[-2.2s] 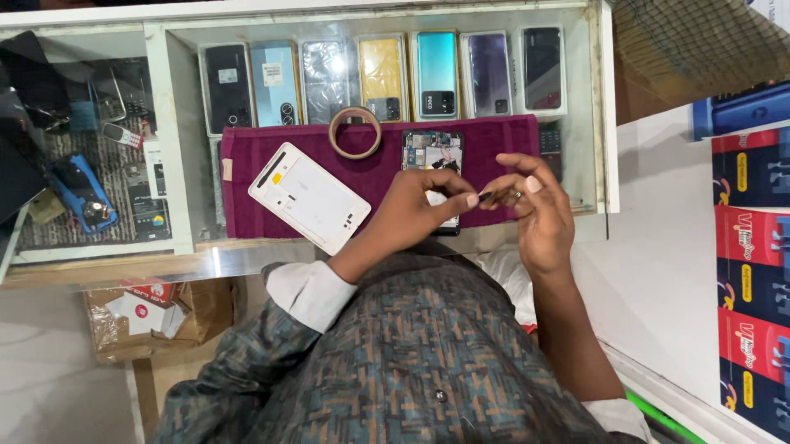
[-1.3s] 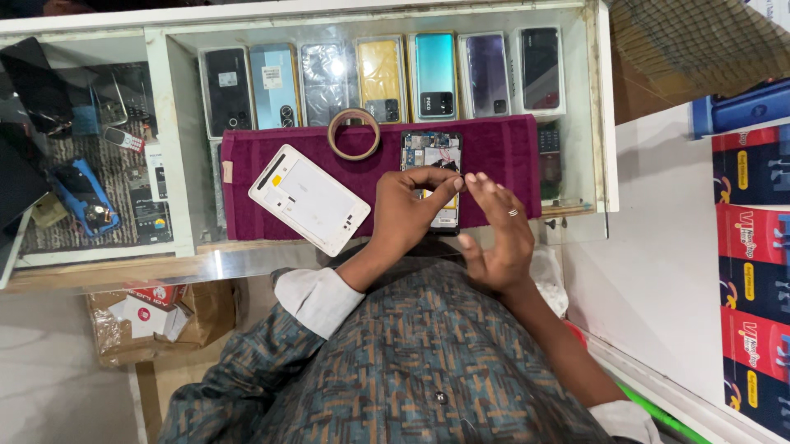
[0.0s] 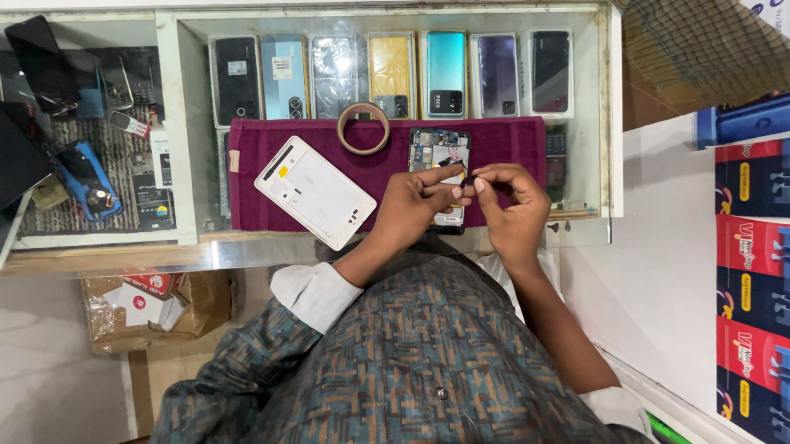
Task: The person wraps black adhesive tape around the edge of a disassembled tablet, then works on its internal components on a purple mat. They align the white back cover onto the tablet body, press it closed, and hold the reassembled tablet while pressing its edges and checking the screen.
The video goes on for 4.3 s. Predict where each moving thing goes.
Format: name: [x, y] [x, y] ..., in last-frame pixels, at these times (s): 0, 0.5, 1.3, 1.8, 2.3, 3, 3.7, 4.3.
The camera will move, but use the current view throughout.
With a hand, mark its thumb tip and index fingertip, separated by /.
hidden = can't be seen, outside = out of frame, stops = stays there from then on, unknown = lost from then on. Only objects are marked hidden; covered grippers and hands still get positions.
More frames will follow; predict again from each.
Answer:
small piece of black tape: [469, 183] [460, 181] [458, 176] [467, 188] [477, 204] [495, 194] [479, 186] [453, 181]
silver tablet battery with yellow edges: [449, 166] [449, 166] [449, 166] [449, 166] [449, 166] [468, 174] [479, 155] [461, 158]
left hand: [456, 189]/[462, 172] [447, 182]/[460, 176] [451, 182]/[461, 166] [459, 191]/[455, 146] [463, 201]/[462, 168] [458, 205]/[471, 173] [479, 162]/[482, 145] [459, 166]/[463, 151]
right hand: [481, 179]/[482, 176] [464, 185]/[470, 180] [460, 197]/[460, 180] [488, 191]/[488, 172] [485, 203]/[482, 200] [506, 193]/[497, 187] [490, 184]/[482, 175] [457, 202]/[454, 186]

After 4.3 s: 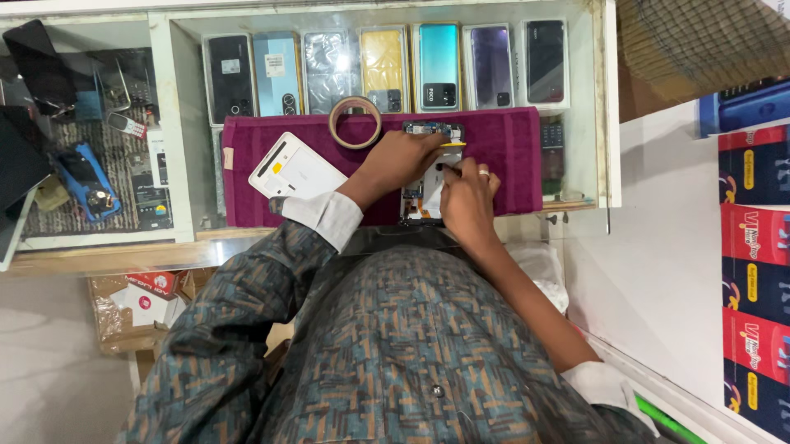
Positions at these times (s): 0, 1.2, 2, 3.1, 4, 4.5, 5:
roll of black tape: [354, 123] [354, 123] [354, 123] [354, 123] [351, 126] [411, 178] [394, 216]
silver tablet battery with yellow edges: [446, 143] [437, 157] [435, 174] [424, 185] [365, 215] stops
left hand: [445, 151]/[449, 137] [434, 167]/[442, 152] [425, 202]/[435, 179] [415, 216]/[428, 187] [320, 172]/[315, 156] [286, 312]/[292, 272] [236, 303]/[260, 311]
right hand: [445, 186]/[442, 172] [448, 188]/[447, 174] [441, 203]/[445, 182] [430, 214]/[433, 187] [411, 227]/[409, 208] [331, 296]/[340, 248] [274, 331]/[278, 284]

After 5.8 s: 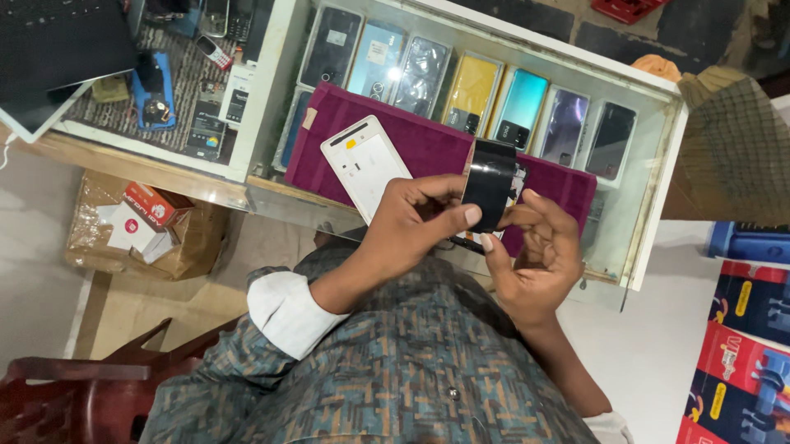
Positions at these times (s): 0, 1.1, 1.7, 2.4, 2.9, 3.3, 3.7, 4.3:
roll of black tape: [490, 185] [481, 206] [469, 211] stops
left hand: [474, 211]/[489, 193] [493, 249]/[490, 224] [490, 253]/[492, 230] [492, 259]/[495, 236] [495, 260]/[493, 240] [494, 254]/[493, 231] [498, 255]/[500, 233] [494, 233]/[493, 213]
right hand: [485, 235]/[531, 190] [513, 224]/[530, 219] [508, 224]/[518, 223] [513, 230]/[525, 217] [519, 225]/[528, 225] [523, 241]/[537, 233] [513, 236]/[522, 213] [512, 235]/[529, 227]

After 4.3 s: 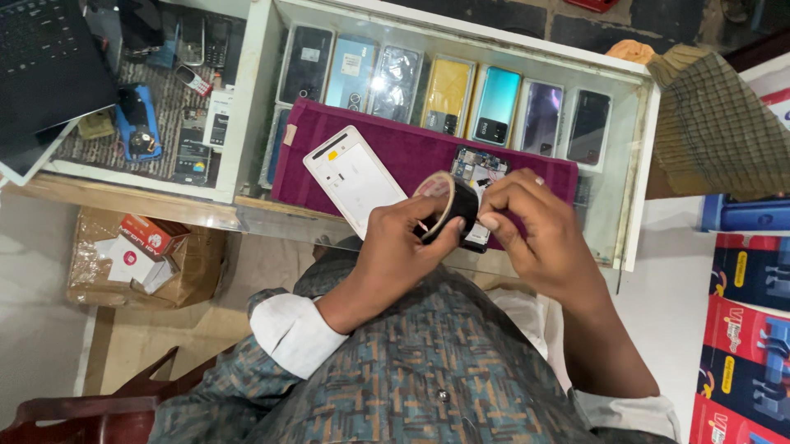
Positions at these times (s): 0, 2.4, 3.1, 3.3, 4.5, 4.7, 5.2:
roll of black tape: [446, 207] [613, 394] [501, 183] [504, 179] [430, 131] [424, 127] [412, 132]
small piece of black tape: hidden hidden [553, 176] [556, 178] [592, 222] [581, 219] [548, 215]
left hand: [460, 224]/[458, 205] outside [534, 169]/[489, 195] [544, 168]/[499, 195] [468, 142]/[461, 137] [459, 141]/[458, 127] [493, 163]/[491, 150]
right hand: [476, 223]/[492, 214] outside [574, 184]/[591, 183] [575, 190]/[596, 189] [601, 225]/[614, 224] [588, 222]/[600, 219] [554, 221]/[565, 215]

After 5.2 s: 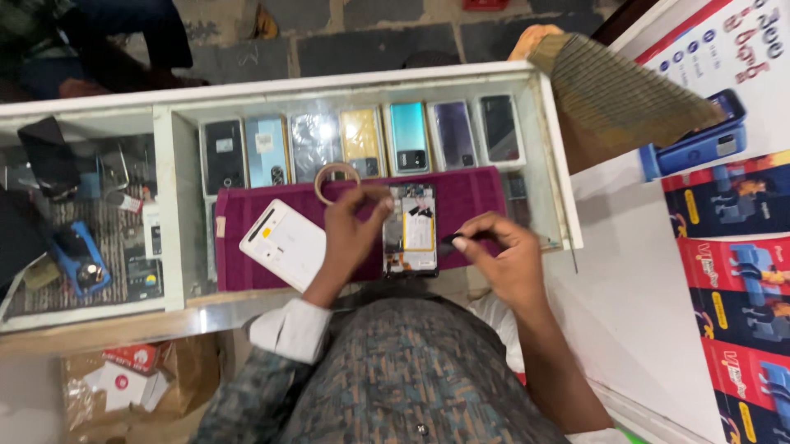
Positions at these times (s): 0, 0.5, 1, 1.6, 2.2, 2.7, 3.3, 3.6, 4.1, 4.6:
small piece of black tape: [451, 238] [429, 244] [404, 233] [399, 235] [422, 244] [417, 242] [417, 247] [411, 252] [426, 258] [424, 249]
left hand: [391, 205]/[387, 193] [424, 247]/[425, 245] [399, 229]/[405, 228] [392, 229]/[399, 227] [412, 241]/[417, 241] [410, 251]/[411, 233] [405, 249]/[417, 253] [396, 240]/[411, 255] [416, 252]/[422, 252] [422, 256]/[426, 250]
right hand: [458, 242]/[465, 234] [436, 244]/[438, 237] [415, 251]/[409, 228] [404, 267]/[404, 237] [429, 244]/[431, 241] [427, 243]/[430, 242] [425, 247]/[429, 245] [422, 256]/[422, 252] [428, 272]/[436, 244] [433, 254]/[432, 248]

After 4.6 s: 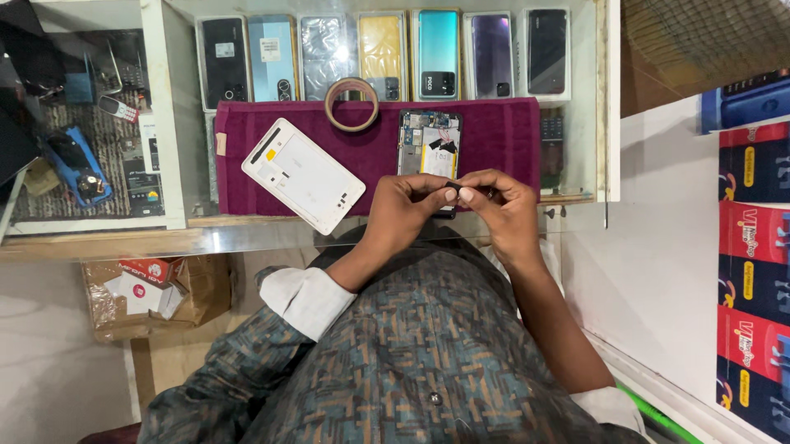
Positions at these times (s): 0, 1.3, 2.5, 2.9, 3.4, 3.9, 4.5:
small piece of black tape: [454, 185] [485, 214] hidden hidden hidden hidden hidden
silver tablet battery with yellow edges: [439, 159] [441, 167] [442, 166] [439, 170] [433, 170] [427, 172] [428, 181]
left hand: [451, 192]/[455, 187] [444, 192]/[452, 166] [448, 177]/[449, 164] [448, 182]/[449, 168] [441, 187]/[444, 171] [440, 193]/[441, 174] [435, 213]/[440, 182]
right hand: [464, 192]/[463, 185] [463, 207]/[465, 204] [445, 185]/[452, 181] [441, 187]/[447, 182] [434, 183]/[443, 179] [442, 178]/[441, 174] [440, 196]/[443, 184]

